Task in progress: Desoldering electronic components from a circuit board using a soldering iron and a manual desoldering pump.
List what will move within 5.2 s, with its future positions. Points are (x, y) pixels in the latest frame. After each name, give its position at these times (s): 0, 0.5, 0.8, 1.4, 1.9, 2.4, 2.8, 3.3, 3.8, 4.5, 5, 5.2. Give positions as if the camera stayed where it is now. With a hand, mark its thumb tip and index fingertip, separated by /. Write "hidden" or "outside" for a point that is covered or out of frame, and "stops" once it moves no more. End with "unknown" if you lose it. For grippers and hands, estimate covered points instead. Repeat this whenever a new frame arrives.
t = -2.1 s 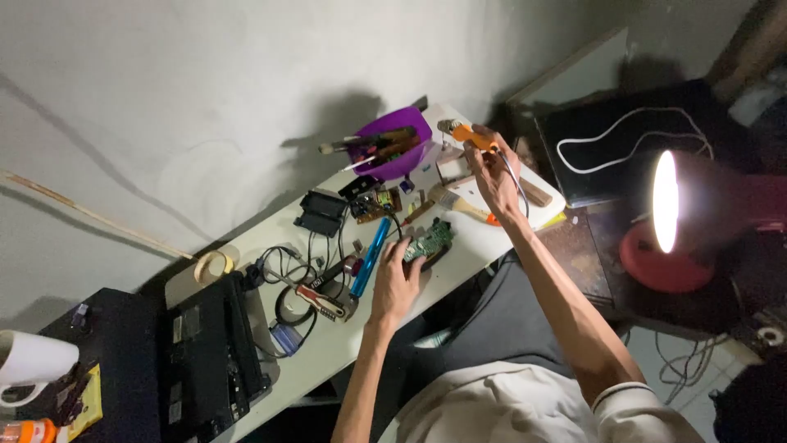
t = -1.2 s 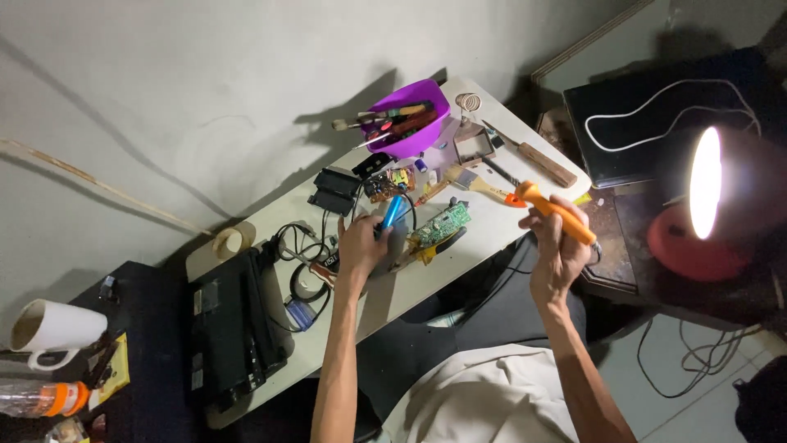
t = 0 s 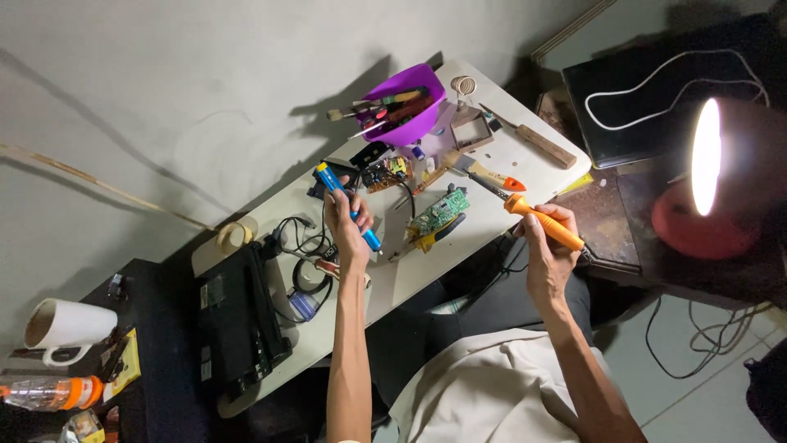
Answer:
orange soldering iron: (519, 206) (510, 214) (511, 222) (517, 216) (525, 211) (518, 184) (525, 184) (509, 174) (504, 167) stops
blue desoldering pump: (348, 207) (343, 209) (336, 208) (380, 185) (396, 178) (394, 179) (395, 190) (395, 195) stops
left hand: (335, 188)/(349, 182) (293, 181)/(335, 214) (314, 193)/(322, 182) (367, 168)/(365, 156) (389, 165)/(390, 157) (389, 176)/(387, 169) (399, 183)/(389, 171) (396, 190)/(390, 181) (402, 190)/(394, 181) stops
right hand: (529, 216)/(540, 206) (522, 220)/(530, 212) (529, 225)/(533, 219) (527, 221)/(532, 212) (539, 208)/(531, 200) (533, 176)/(521, 176) (539, 172)/(526, 176) (518, 152)/(513, 169) (504, 146)/(507, 177) (502, 151)/(510, 180) stops

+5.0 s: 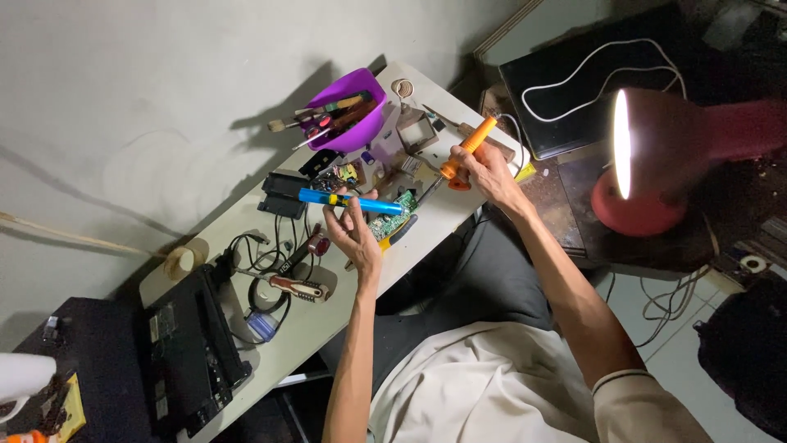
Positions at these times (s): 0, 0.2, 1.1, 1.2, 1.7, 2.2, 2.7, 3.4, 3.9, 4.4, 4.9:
orange soldering iron: (451, 169) (451, 170) (452, 152) (449, 154) (457, 160) (458, 161) (463, 150) (430, 182) (489, 189) (501, 205) (504, 203)
blue desoldering pump: (350, 202) (351, 203) (327, 220) (337, 227) stops
small red and blue solder spool: (318, 245) (318, 245) (317, 242) (317, 241) (316, 240) (288, 205) (342, 230) (392, 240) (332, 241) stops
left hand: (354, 200)/(346, 189) (354, 200)/(346, 189) (343, 223)/(334, 216) (343, 220)/(334, 209) (316, 237)/(321, 228) (300, 198)/(289, 186) (344, 211)/(345, 212) (413, 228)/(415, 221) (344, 230)/(346, 229) (327, 229)/(325, 236) (330, 225)/(325, 224)
right hand: (448, 150)/(459, 181) (447, 151)/(458, 182) (454, 134)/(459, 154) (449, 134)/(453, 158) (457, 141)/(456, 157) (457, 138)/(456, 158) (478, 130)/(469, 136) (422, 212)/(437, 194) (528, 187)/(506, 198) (525, 204)/(522, 212) (520, 206)/(512, 203)

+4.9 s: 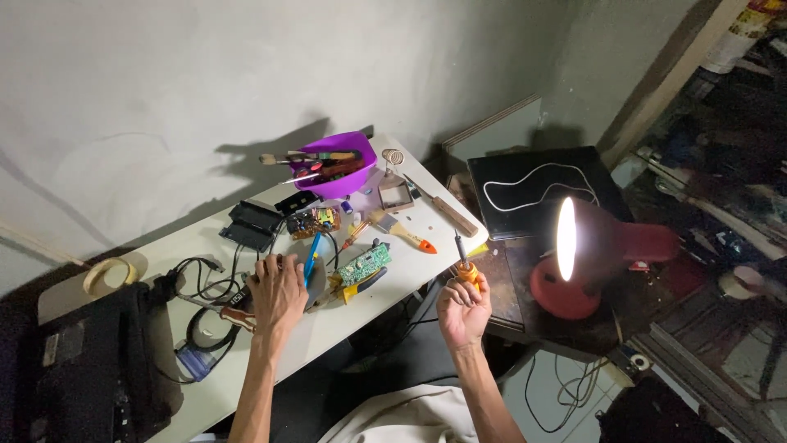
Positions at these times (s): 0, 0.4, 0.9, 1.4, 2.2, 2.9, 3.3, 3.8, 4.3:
orange soldering iron: (466, 271) (435, 274) (414, 268) (408, 253) stops
wooden-handled knife: (439, 203) (439, 203) (439, 203) (439, 203) (461, 250) (465, 250) (461, 247) (454, 245) (454, 241)
left hand: (299, 263)/(291, 261) (431, 291)/(436, 280) (420, 268)/(421, 270) (406, 261)/(415, 275) (412, 271)/(417, 275) (409, 264)/(414, 278) stops
right hand: (479, 276)/(473, 272) (450, 278)/(445, 289) (446, 277)/(406, 282) (446, 235)/(465, 217) (466, 279)/(466, 255) (463, 276)/(464, 251) (456, 273)/(458, 247) (447, 269)/(452, 242) (444, 265)/(452, 237)

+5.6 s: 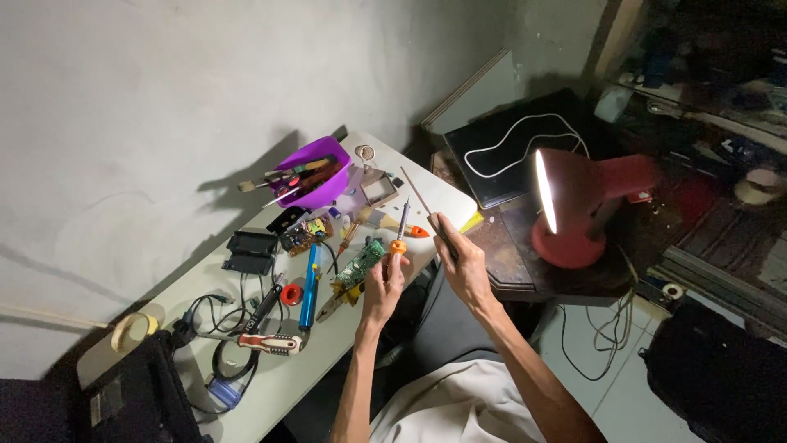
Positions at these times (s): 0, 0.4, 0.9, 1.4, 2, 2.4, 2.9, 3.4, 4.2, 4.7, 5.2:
left hand: (396, 258)/(408, 269) (401, 259)/(411, 270) (401, 259)/(410, 269) (401, 258)/(410, 269) (404, 259)/(412, 270) (399, 260)/(409, 271) (401, 259)/(410, 270) (399, 260)/(408, 272) (399, 253)/(406, 286) (401, 258)/(409, 273) (396, 256)/(407, 274)

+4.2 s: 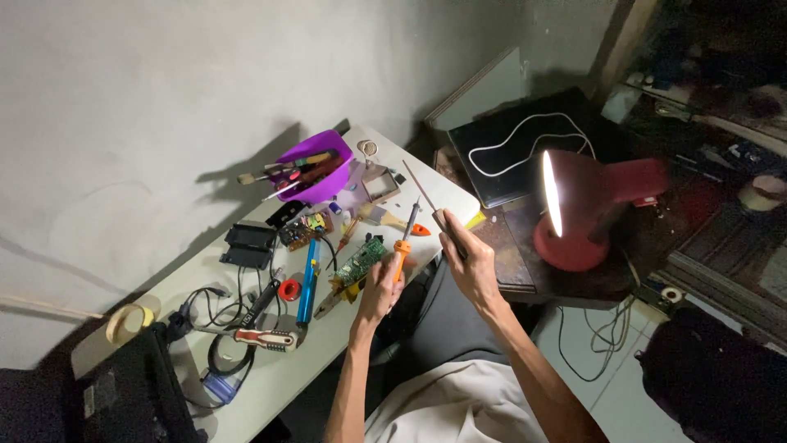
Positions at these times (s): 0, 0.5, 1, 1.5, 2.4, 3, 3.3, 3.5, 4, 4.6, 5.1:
wooden-handled knife: (437, 213) (435, 223) (433, 227) (429, 223) (440, 211) (431, 227) (430, 227) (428, 227) (425, 223) (439, 207) (433, 226)
right hand: (442, 236)/(445, 211) (440, 247)/(442, 222) (439, 252)/(439, 225) (437, 249)/(438, 222) (443, 234)/(447, 209) (438, 251)/(438, 226) (437, 251)/(438, 226) (435, 253)/(436, 226) (431, 249)/(432, 223) (446, 230)/(449, 205) (440, 248)/(439, 222)

